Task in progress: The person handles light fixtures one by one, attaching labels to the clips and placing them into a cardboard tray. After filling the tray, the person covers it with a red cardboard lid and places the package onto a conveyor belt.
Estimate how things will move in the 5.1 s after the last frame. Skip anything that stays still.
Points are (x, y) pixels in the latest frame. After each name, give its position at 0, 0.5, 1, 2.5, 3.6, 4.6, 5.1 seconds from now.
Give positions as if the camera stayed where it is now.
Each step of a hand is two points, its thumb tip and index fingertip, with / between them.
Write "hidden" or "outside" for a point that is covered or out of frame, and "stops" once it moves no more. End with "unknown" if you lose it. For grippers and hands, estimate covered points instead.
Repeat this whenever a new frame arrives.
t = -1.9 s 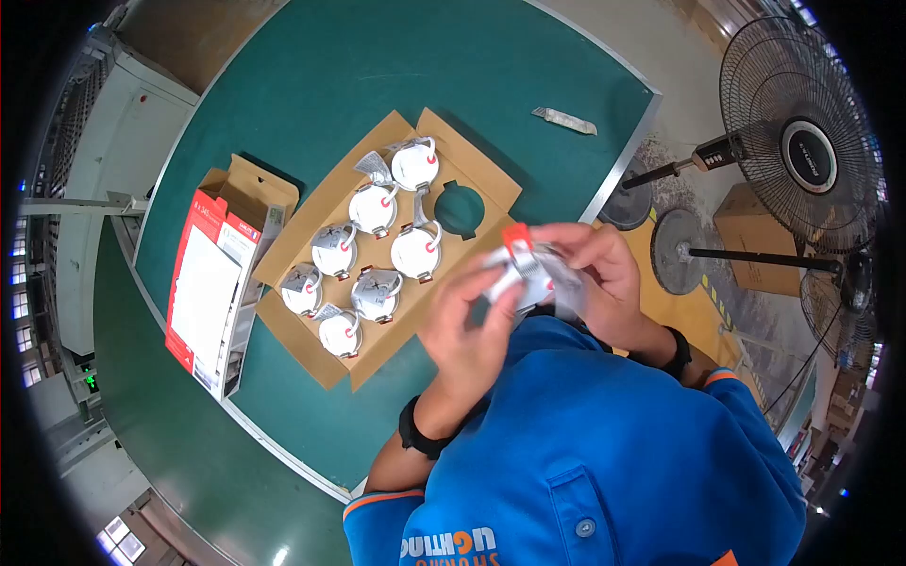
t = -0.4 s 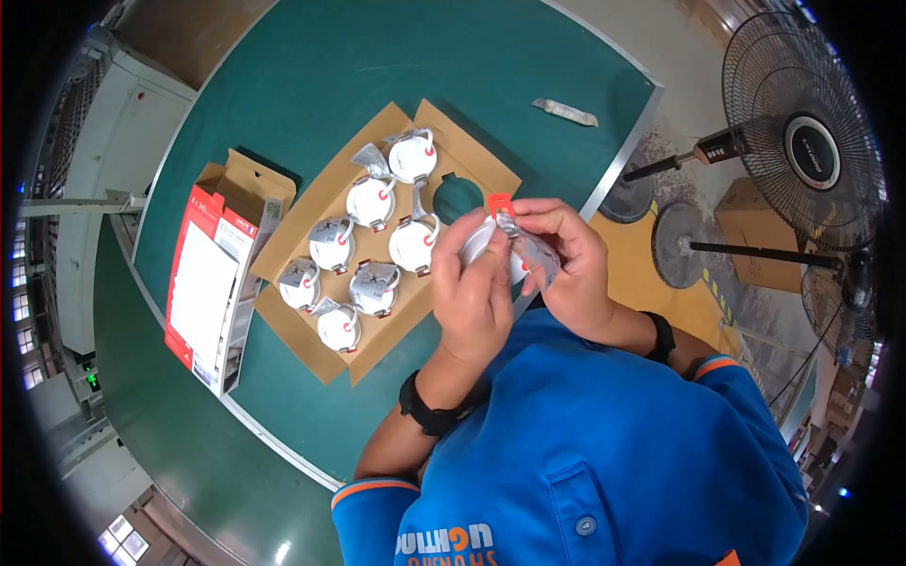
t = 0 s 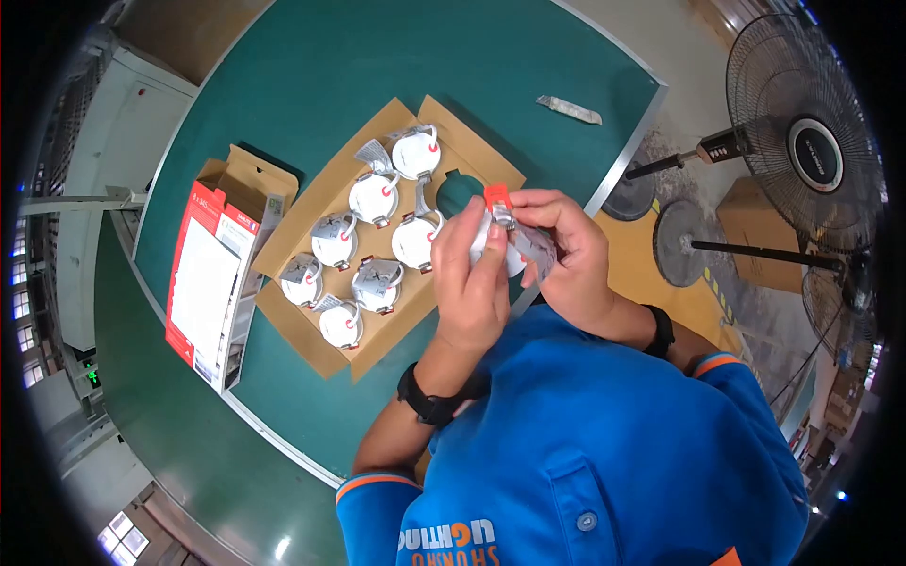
white round downlight with red clips: (504, 245) (478, 252) (477, 241) (494, 192) (453, 191) stops
left hand: (497, 249)/(497, 226) (486, 248)/(473, 232) (463, 244)/(439, 223) (449, 236)/(443, 227) (461, 253)/(462, 236) (467, 258)/(465, 229) (465, 261)/(463, 231)
right hand: (522, 246)/(516, 217) (506, 246)/(496, 234) (515, 264)/(500, 222) (514, 211)/(509, 212) (516, 197)/(510, 194) (482, 190)/(489, 186) (481, 190)/(488, 184)

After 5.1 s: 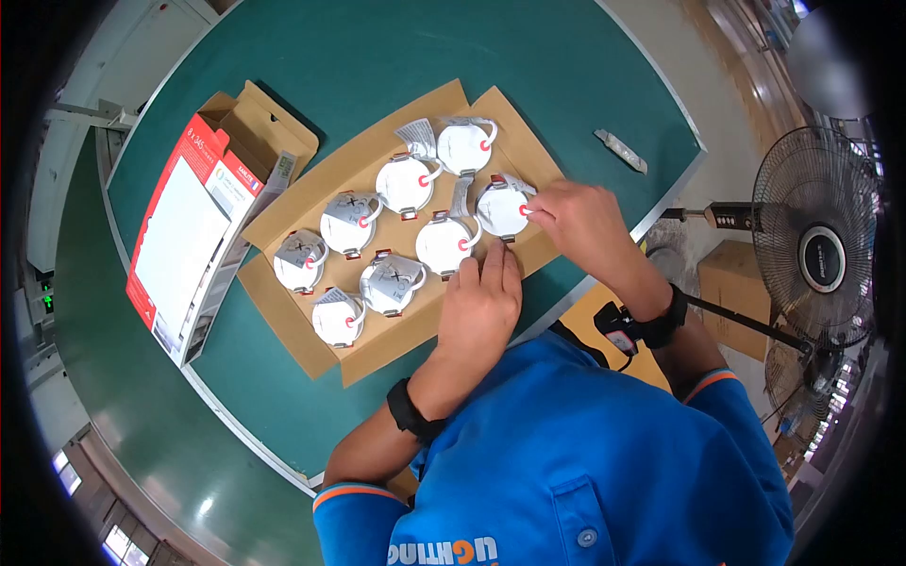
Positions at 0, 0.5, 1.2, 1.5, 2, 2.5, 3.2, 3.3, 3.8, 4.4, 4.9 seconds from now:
right hand: (534, 214)/(541, 209) (534, 212)/(546, 212) (536, 215)/(548, 211) (534, 217)/(546, 214) (528, 227)/(517, 214) (530, 221)/(525, 215) (498, 188)/(490, 191) (502, 184)/(494, 187) (508, 172)/(503, 178) (499, 182)/(498, 181) (502, 180)/(503, 179)

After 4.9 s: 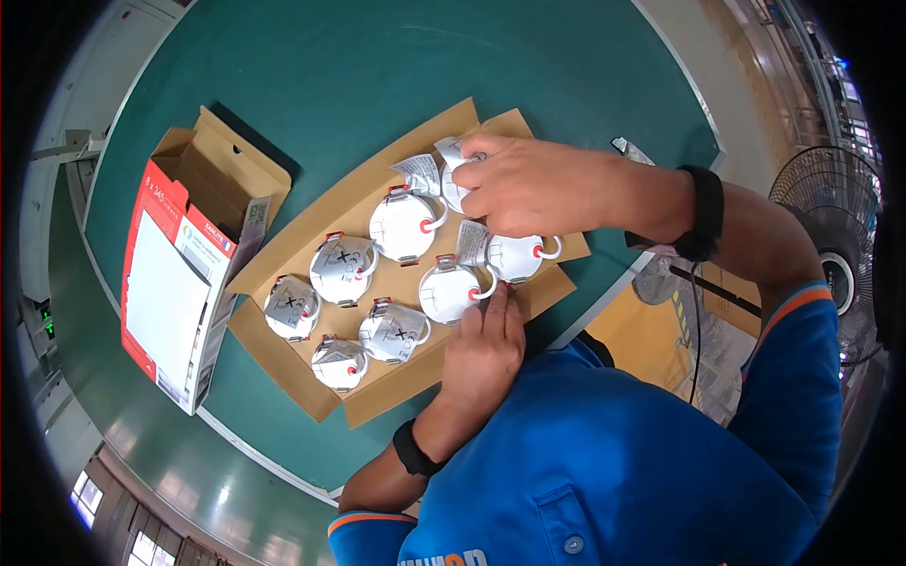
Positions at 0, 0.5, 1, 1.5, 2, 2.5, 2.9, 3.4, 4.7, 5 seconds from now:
white round downlight with red clips: (449, 291) (449, 291) (449, 291) (449, 291) (449, 291) (477, 320) (585, 364) (572, 378) (540, 422) (542, 418)
white round downlight with red clips: (470, 183) (470, 181) (470, 187) (479, 205) stops
brown cardboard tray: (403, 275) (403, 275) (403, 275) (403, 275) (405, 283) (407, 299) (406, 284) (411, 289) stops
left hand: (503, 323)/(507, 302) (504, 318)/(506, 299) (503, 322)/(507, 305) (471, 353)/(469, 348) (485, 347)/(477, 350) (492, 358)/(482, 369) (483, 342)/(486, 336) (556, 396)/(555, 359) (523, 420)/(525, 394) (518, 412)/(516, 399)
right hand: (513, 222)/(514, 220) (523, 220)/(523, 216) (515, 223)/(513, 218) (565, 369)/(559, 358) (472, 320)/(463, 308) (492, 341)/(496, 342) (587, 371)/(578, 369) (575, 350)/(565, 341) (560, 419)/(548, 377) (550, 417)/(543, 385)

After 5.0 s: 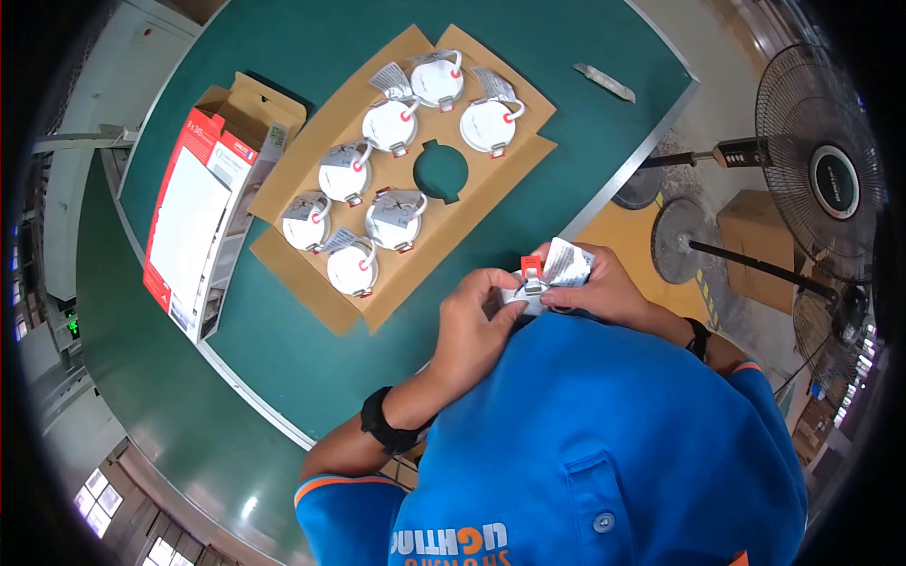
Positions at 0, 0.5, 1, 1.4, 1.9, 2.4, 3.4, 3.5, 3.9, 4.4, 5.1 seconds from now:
white round downlight with red clips: (532, 294) (517, 270) (513, 266) (513, 248) (517, 227) (513, 214) (511, 217) (514, 220) (523, 233) (513, 221) (517, 237)
left hand: (511, 304)/(507, 286) (505, 271)/(500, 252) (503, 266)/(497, 251) (507, 254)/(506, 242) (511, 236)/(512, 226) (503, 232)/(497, 210) (494, 231)/(487, 197) (494, 231)/(486, 198) (508, 243)/(500, 210) (500, 232)/(496, 209) (498, 244)/(482, 206)
right hand: (543, 297)/(531, 262) (532, 261)/(526, 241) (520, 256)/(526, 236) (521, 246)/(530, 229) (525, 227)/(533, 208) (521, 219)/(528, 190) (517, 214)/(517, 190) (528, 208)/(524, 186) (542, 220)/(536, 202) (531, 218)/(528, 186) (539, 266)/(523, 227)

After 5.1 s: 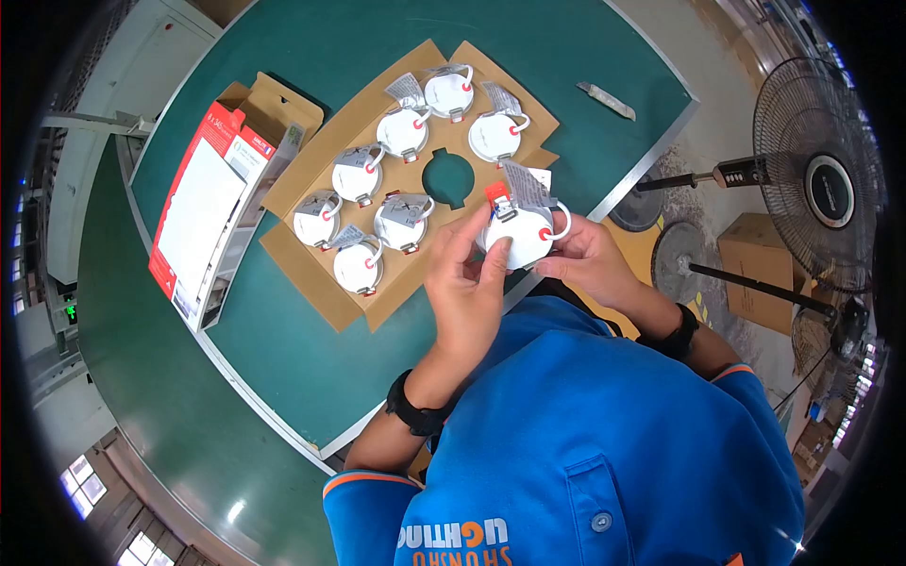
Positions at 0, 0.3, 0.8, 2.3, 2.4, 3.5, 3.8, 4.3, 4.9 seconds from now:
white round downlight with red clips: (518, 233) (518, 238) (515, 239) (476, 212) (472, 210) (450, 177) (453, 177) stops
left hand: (501, 243)/(486, 206) (505, 250)/(494, 216) (498, 248)/(493, 226) (430, 227)/(427, 214) (430, 226)/(427, 213) (452, 244)/(452, 224) (450, 245)/(452, 225) (449, 251)/(453, 214) (447, 256)/(451, 219)
right hand: (538, 265)/(524, 228) (537, 262)/(527, 232) (526, 262)/(523, 228) (474, 234)/(489, 227) (466, 230)/(480, 222) (476, 174)/(481, 166) (476, 172)/(490, 167) stops

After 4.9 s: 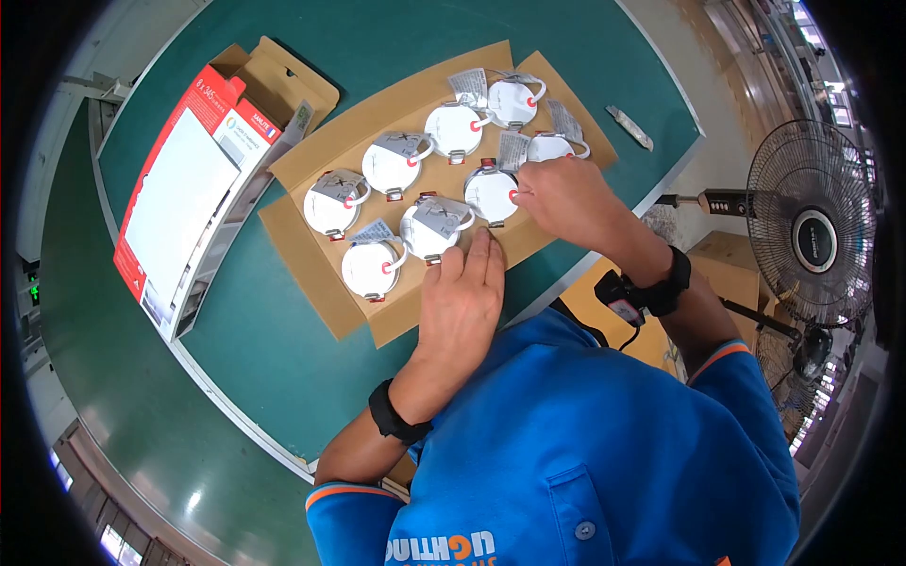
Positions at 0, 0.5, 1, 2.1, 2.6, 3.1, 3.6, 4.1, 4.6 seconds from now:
right hand: (520, 197)/(536, 192) (519, 201)/(537, 195) (524, 201)/(542, 197) (534, 195)/(548, 195) (541, 246)/(531, 238) (524, 173)/(501, 165) (513, 164)/(489, 168) (517, 160)/(496, 157) (600, 120)/(592, 92)

